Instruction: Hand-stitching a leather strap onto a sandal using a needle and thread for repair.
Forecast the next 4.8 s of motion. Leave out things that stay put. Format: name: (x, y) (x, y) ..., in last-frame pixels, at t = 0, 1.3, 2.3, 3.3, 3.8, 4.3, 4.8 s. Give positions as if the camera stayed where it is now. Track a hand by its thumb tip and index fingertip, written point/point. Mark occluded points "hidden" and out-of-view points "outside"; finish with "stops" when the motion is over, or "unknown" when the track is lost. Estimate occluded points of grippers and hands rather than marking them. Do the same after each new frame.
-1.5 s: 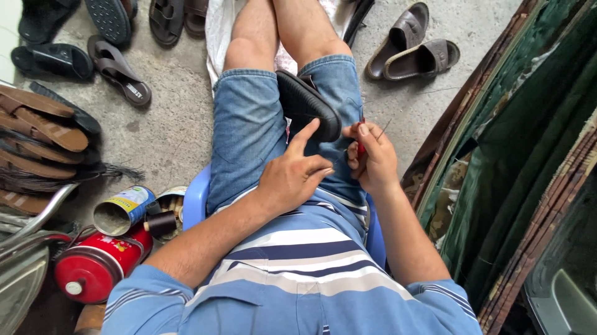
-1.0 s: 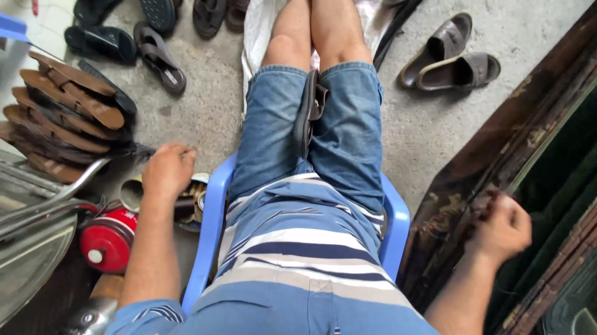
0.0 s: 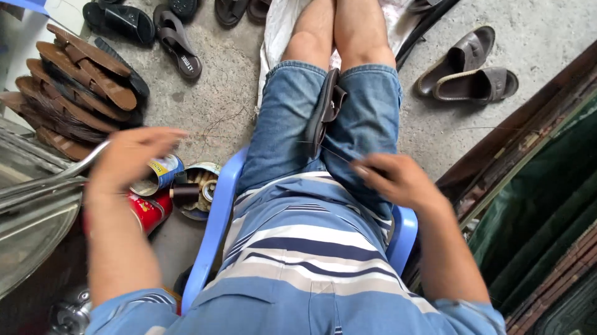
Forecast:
dark brown leather sandal: (324, 112) (324, 112) (324, 112) (324, 112) (324, 112) (324, 112) (345, 109)
left hand: (176, 139)/(182, 133) (118, 97)/(119, 104) (231, 158)/(232, 146) (318, 147)/(328, 122) (336, 153)/(334, 119) (332, 141)/(333, 138) (349, 140)/(350, 139)
right hand: (357, 171)/(350, 167) (358, 144)/(355, 145) (353, 128)/(355, 134) (381, 160)/(378, 154) (482, 224)/(483, 218) (466, 209)/(474, 205) (460, 213)/(467, 214)

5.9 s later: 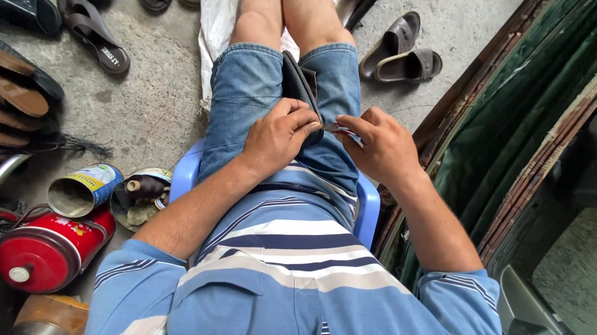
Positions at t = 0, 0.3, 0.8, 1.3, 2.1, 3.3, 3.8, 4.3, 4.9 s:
dark brown leather sandal: (301, 95) (302, 93) (300, 93) (296, 93) (294, 96) (261, 87) (258, 83) stops
red-handled pliers: (340, 129) (339, 129) (337, 134) (341, 138) (330, 169) hidden hidden hidden hidden
long sewing needle: hidden hidden hidden hidden hidden (262, 107) (262, 107) (253, 110) (244, 112)
left hand: (317, 123)/(319, 121) (317, 122)/(320, 121) (315, 120)/(317, 120) (299, 109)/(299, 112) (294, 151)/(285, 107) (216, 115)/(209, 85) (208, 114)/(200, 83) (217, 128)/(206, 90) (228, 129)/(214, 92)
right hand: (343, 137)/(339, 120) (344, 137)/(336, 120) (338, 134)/(334, 122) (338, 141)/(335, 128) (319, 176)/(321, 159) (303, 146)/(298, 129) (276, 135)/(267, 117) (246, 117)/(238, 105) (238, 120)/(236, 112)

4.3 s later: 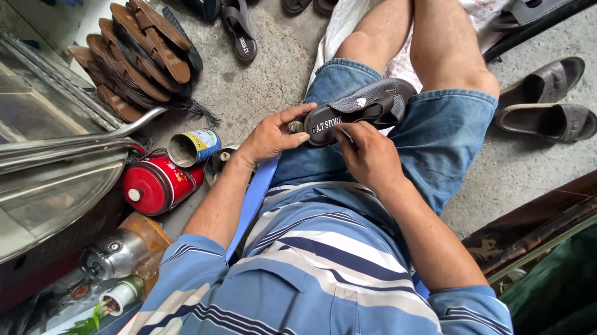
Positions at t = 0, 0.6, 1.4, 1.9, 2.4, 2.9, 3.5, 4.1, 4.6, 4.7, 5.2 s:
long sewing needle: (347, 134) (338, 133) hidden hidden (335, 160) (337, 141) hidden hidden hidden hidden (340, 126)
left hand: (309, 140)/(311, 104) (318, 145)/(317, 108) (313, 139)/(315, 108) (318, 138)/(317, 104) (318, 139)/(316, 102) (326, 142)/(323, 104) (325, 143)/(324, 107) (321, 139)/(319, 103) (314, 132)/(312, 99) (314, 132)/(313, 99) (306, 125)/(312, 105)
right hand: (339, 139)/(334, 126) (329, 140)/(331, 131) (324, 147)/(317, 143) (330, 155)/(324, 152) (335, 170)/(336, 164) (326, 151)/(328, 142) (335, 143)/(324, 136) (342, 135)/(331, 127) (379, 108)/(375, 104) (390, 101)/(388, 89) (343, 133)/(333, 116)

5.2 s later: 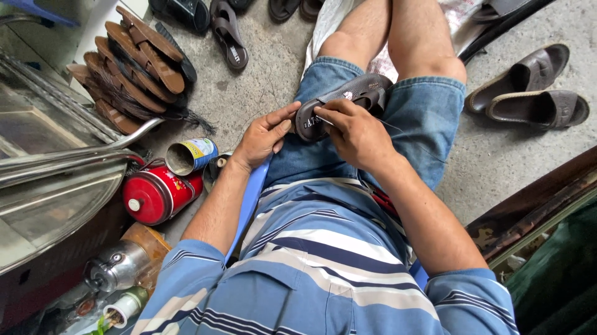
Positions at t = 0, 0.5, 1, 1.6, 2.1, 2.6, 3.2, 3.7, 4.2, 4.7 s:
dark brown leather sandal: (341, 104) (357, 108) (356, 115) stops
long sewing needle: (324, 120) hidden hidden hidden hidden hidden hidden hidden hidden (337, 136)
thin dark sewing thread: hidden hidden hidden (307, 151) hidden hidden (331, 170) (333, 173) hidden hidden
left hand: (292, 121)/(297, 102) (331, 153)/(331, 117) (309, 142)/(317, 127) (259, 119)/(267, 112) (199, 93)/(197, 81) (302, 154)/(309, 148) (328, 183)/(337, 159) (316, 181)/(322, 176) (292, 116)/(289, 103) (317, 136)/(321, 113)
right hand: (327, 126)/(315, 111) (345, 136)/(341, 122) (382, 156)/(383, 129) (353, 184)/(349, 182) (380, 187)/(377, 182) (348, 180)/(346, 176) (340, 172)/(337, 170) (345, 164)/(342, 167) (365, 171)/(363, 145) (354, 151)/(341, 135)

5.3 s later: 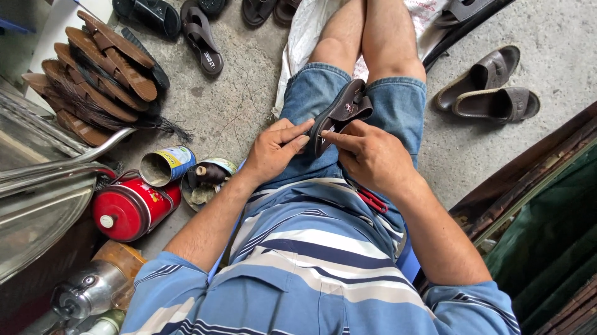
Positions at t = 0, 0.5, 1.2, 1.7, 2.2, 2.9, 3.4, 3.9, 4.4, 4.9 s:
thin dark sewing thread: hidden hidden hidden hidden hidden (326, 139) (307, 135) (290, 131) (275, 127) hidden
left hand: (306, 139)/(310, 121) (306, 136)/(309, 118) (304, 142)/(308, 109) (292, 141)/(321, 125) (340, 151)/(342, 119) (320, 139)/(323, 133) (308, 154)/(313, 150) (303, 143)/(307, 136) (252, 129)/(257, 122) (289, 138)/(298, 125)
right hand: (341, 149)/(321, 132) (333, 143)/(323, 134) (329, 147)/(317, 138) (377, 150)/(353, 121) (376, 149)/(352, 125) (334, 145)/(337, 159) (452, 132)/(435, 124) (369, 144)/(362, 118) (320, 124)/(317, 117) (317, 124)/(315, 119)

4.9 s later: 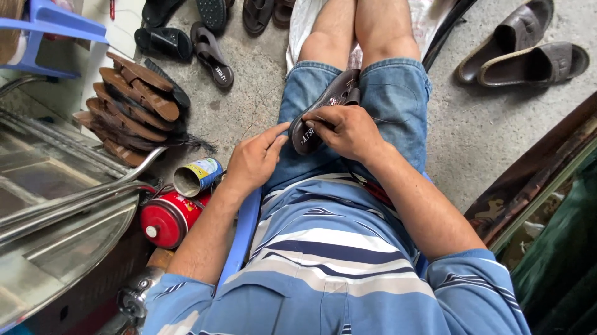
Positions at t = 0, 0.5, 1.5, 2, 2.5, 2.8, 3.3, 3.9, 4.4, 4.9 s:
left hand: (282, 140)/(290, 126) (277, 134)/(286, 123) (278, 137)/(287, 125) (275, 155)/(285, 149) (185, 121)/(202, 149) (299, 151)/(295, 126) (289, 138)/(296, 127) (285, 141)/(269, 104) (252, 136)/(272, 145) (286, 146)/(292, 131)
right hand: (306, 123)/(303, 117) (302, 125)/(300, 122) (303, 127)/(301, 123) (345, 163)/(356, 162) (344, 144)/(340, 129) (315, 142)/(313, 136) (318, 140)/(314, 135) (314, 138)/(311, 134) (313, 137)/(310, 134) (317, 139)/(315, 136)

